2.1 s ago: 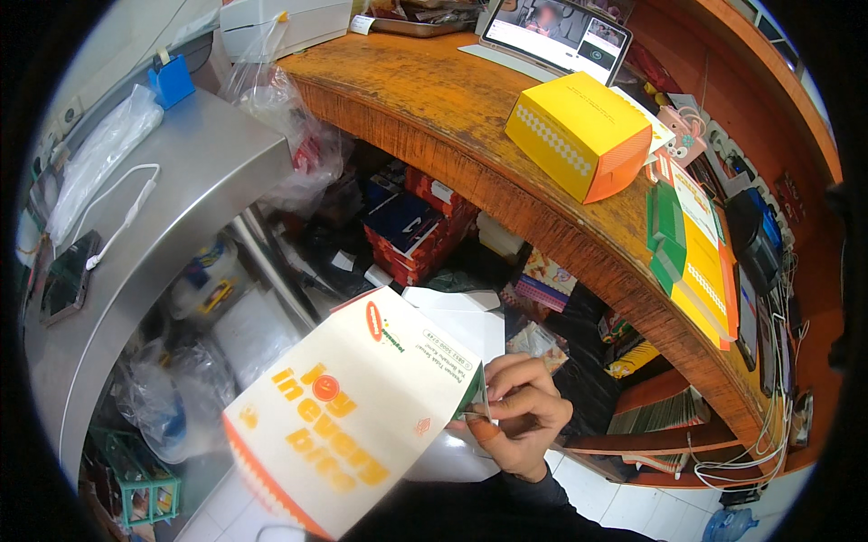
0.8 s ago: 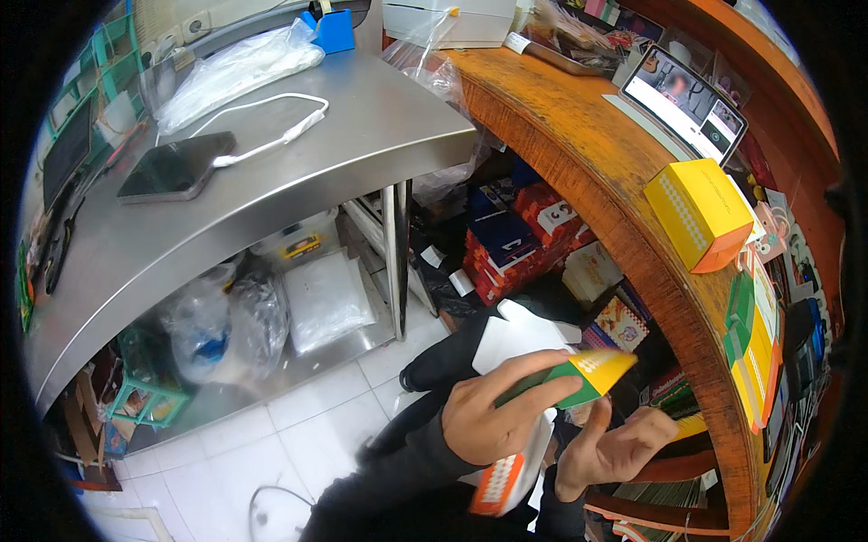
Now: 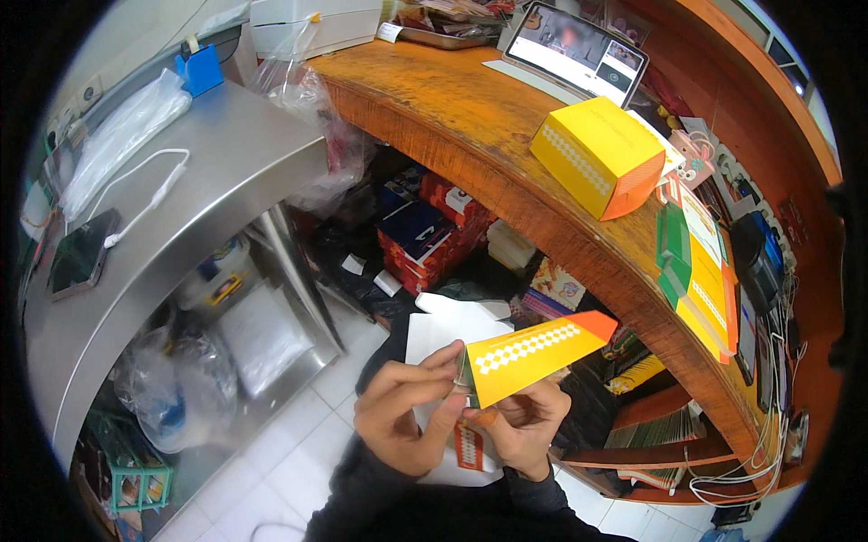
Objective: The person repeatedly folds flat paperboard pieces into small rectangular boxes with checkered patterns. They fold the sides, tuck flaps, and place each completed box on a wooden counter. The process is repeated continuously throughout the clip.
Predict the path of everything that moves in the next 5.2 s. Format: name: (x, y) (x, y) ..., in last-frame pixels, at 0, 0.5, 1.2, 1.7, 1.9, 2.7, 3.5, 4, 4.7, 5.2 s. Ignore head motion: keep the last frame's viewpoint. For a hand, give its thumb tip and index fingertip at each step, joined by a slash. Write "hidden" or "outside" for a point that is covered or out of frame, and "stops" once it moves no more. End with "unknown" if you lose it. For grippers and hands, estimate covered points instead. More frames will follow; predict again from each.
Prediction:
yellow checkered paperboard box: (515, 373) (486, 368) (462, 352) (427, 376) (421, 360) (466, 336) (624, 186) (610, 142) stops
yellow checkered paperboard box: (445, 339) (445, 339) (445, 339) (445, 339) (445, 339) (445, 339) (445, 339) (445, 339) (445, 339) (466, 388)
left hand: (463, 395)/(458, 381) (430, 373)/(413, 374) (464, 398)/(434, 366) (442, 386)/(435, 375) (455, 401)/(451, 385) (472, 425)/(475, 391) (354, 356)/(343, 296) (401, 354)/(360, 292) (420, 354)/(378, 293) (431, 358)/(391, 296)
right hand: (467, 407)/(482, 378) (457, 410)/(480, 375) (483, 390)/(478, 371) (479, 391)/(489, 371) (474, 399)/(483, 381) (509, 386)/(494, 340) (588, 280)/(653, 194) (596, 181)/(640, 144) (476, 345)/(510, 314) (489, 330)/(503, 314)

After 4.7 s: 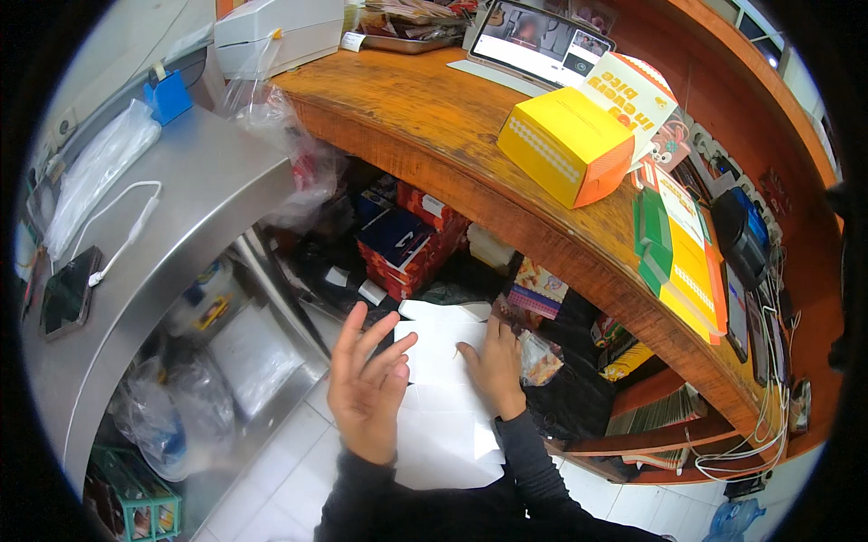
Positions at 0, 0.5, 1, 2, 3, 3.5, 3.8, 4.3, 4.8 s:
yellow checkered paperboard box: (445, 393) (449, 394) (471, 384) (479, 383) (488, 393) (461, 367) (468, 393) (457, 413) (439, 387)
left hand: (403, 364)/(356, 307) (414, 367)/(369, 309) (421, 362)/(383, 316) (449, 408)/(448, 394) (427, 399)/(419, 403) (449, 416)/(442, 388) (401, 395)/(382, 369) (385, 389)/(374, 399) (451, 428)/(420, 391)
right hand: (464, 347)/(495, 314) (475, 332)/(487, 314) (518, 320)/(523, 318) (479, 386)/(487, 361) (433, 417)/(439, 394) (428, 434)/(431, 398) (433, 454)/(431, 395) (484, 398)/(520, 357) (478, 411)/(466, 405)

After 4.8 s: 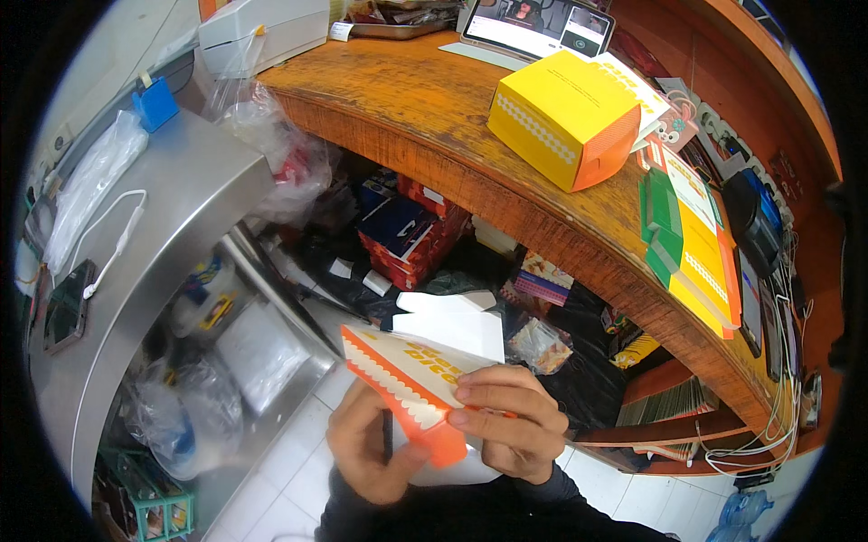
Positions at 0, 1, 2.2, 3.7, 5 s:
yellow checkered paperboard box: (420, 393) (381, 395) (447, 352) (543, 414) (353, 374)
left hand: (442, 431)/(410, 392) (434, 439)/(407, 415) (413, 413)/(404, 404) (446, 421)/(435, 398) (417, 401)/(370, 347)
right hand: (471, 413)/(456, 408) (436, 431)/(433, 421) (474, 380)/(479, 333) (449, 433)/(465, 399) (474, 384)/(460, 364)

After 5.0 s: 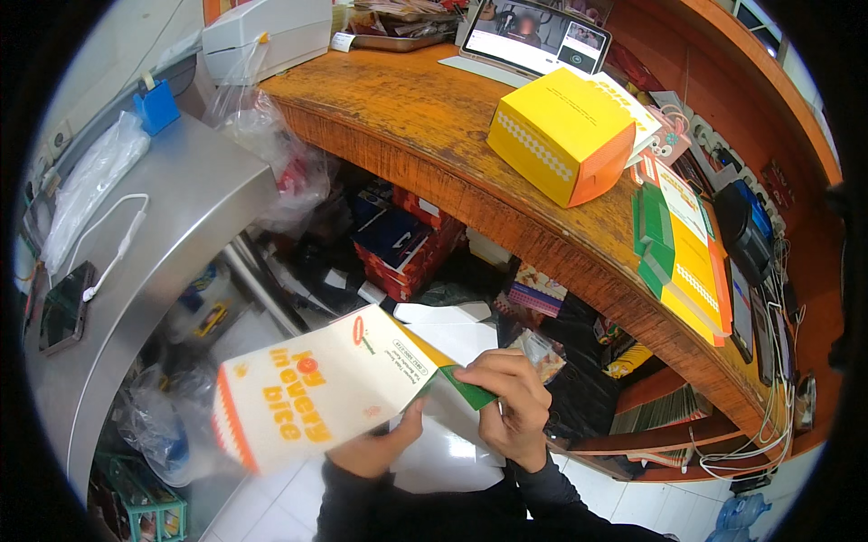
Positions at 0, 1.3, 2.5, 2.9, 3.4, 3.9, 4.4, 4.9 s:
yellow checkered paperboard box: (353, 383) (395, 369) (468, 389) (487, 401) (508, 384) (449, 402) (429, 371) (370, 374)
left hand: (416, 410)/(370, 357) (379, 378)/(376, 345) (464, 445)/(467, 430) (433, 418)/(421, 409) (455, 433)/(441, 414) (371, 389)/(349, 397) (431, 421)/(407, 390) (422, 414)/(401, 406)
right hand: (471, 393)/(459, 374) (471, 391)/(495, 339) (462, 453)/(495, 386) (450, 425)/(467, 414) (457, 418)/(466, 379) (496, 390)/(532, 362) (458, 406)/(454, 397) (449, 421)/(456, 397)

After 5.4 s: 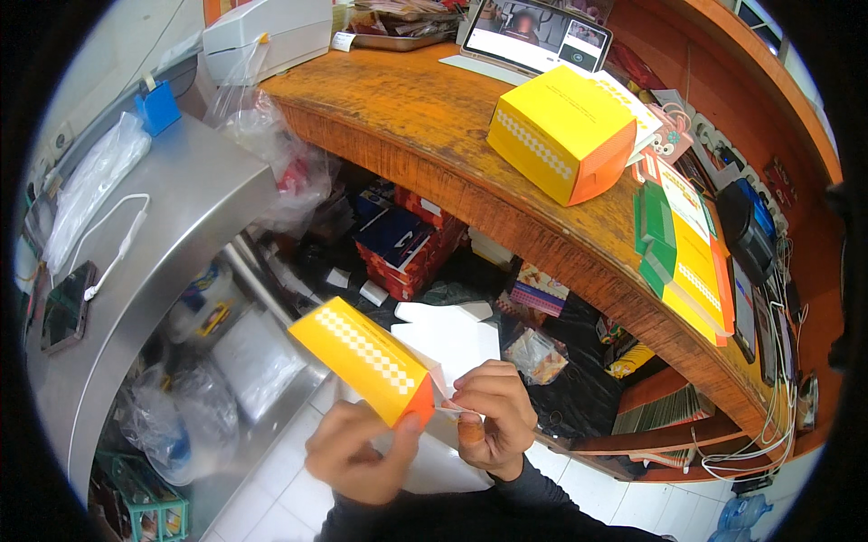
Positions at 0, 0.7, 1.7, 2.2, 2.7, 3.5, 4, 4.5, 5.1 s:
yellow checkered paperboard box: (373, 369) (362, 381) (401, 349) (447, 416) (372, 414) (577, 112) (559, 129) stops
yellow checkered paperboard box: (450, 352) (450, 352) (450, 352) (450, 352) (450, 352) (450, 352) (450, 352) (450, 352) (451, 403)
left hand: (421, 418)/(392, 401) (423, 442)/(407, 415) (413, 404)/(407, 393) (433, 410)/(373, 344) (355, 378)/(320, 335) (404, 374)/(364, 324) (398, 377)/(355, 326) (397, 379)/(361, 329) (432, 385)/(392, 330)
right hand: (443, 407)/(450, 392) (428, 450)/(429, 434) (439, 423)/(445, 392) (482, 451)/(445, 366) (422, 503)/(399, 383) (575, 145)/(613, 89) (544, 159)/(589, 122) (464, 332)/(491, 299) (462, 359)/(499, 326)

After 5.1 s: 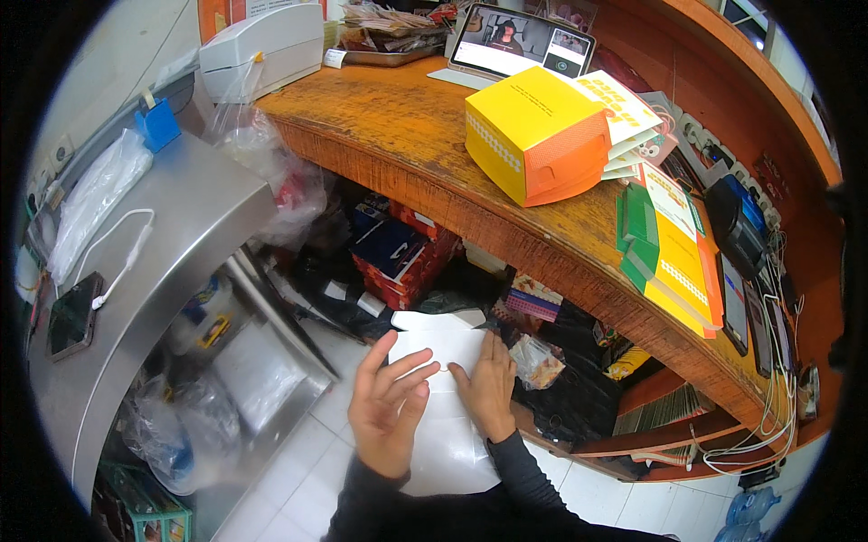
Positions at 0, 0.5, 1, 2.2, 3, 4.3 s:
yellow checkered paperboard box: (443, 402) (443, 401) (454, 367) (462, 393) (462, 381) (398, 401)
left hand: (426, 386)/(387, 335) (407, 379)/(364, 335) (421, 388)/(421, 356) (423, 411)/(409, 417) (423, 408)/(413, 391) (407, 412)/(395, 393)
right hand: (458, 364)/(493, 332) (485, 355)/(491, 349) (491, 366)/(528, 355) (423, 419)/(431, 399) (430, 415)/(423, 394) (455, 443)/(451, 421)

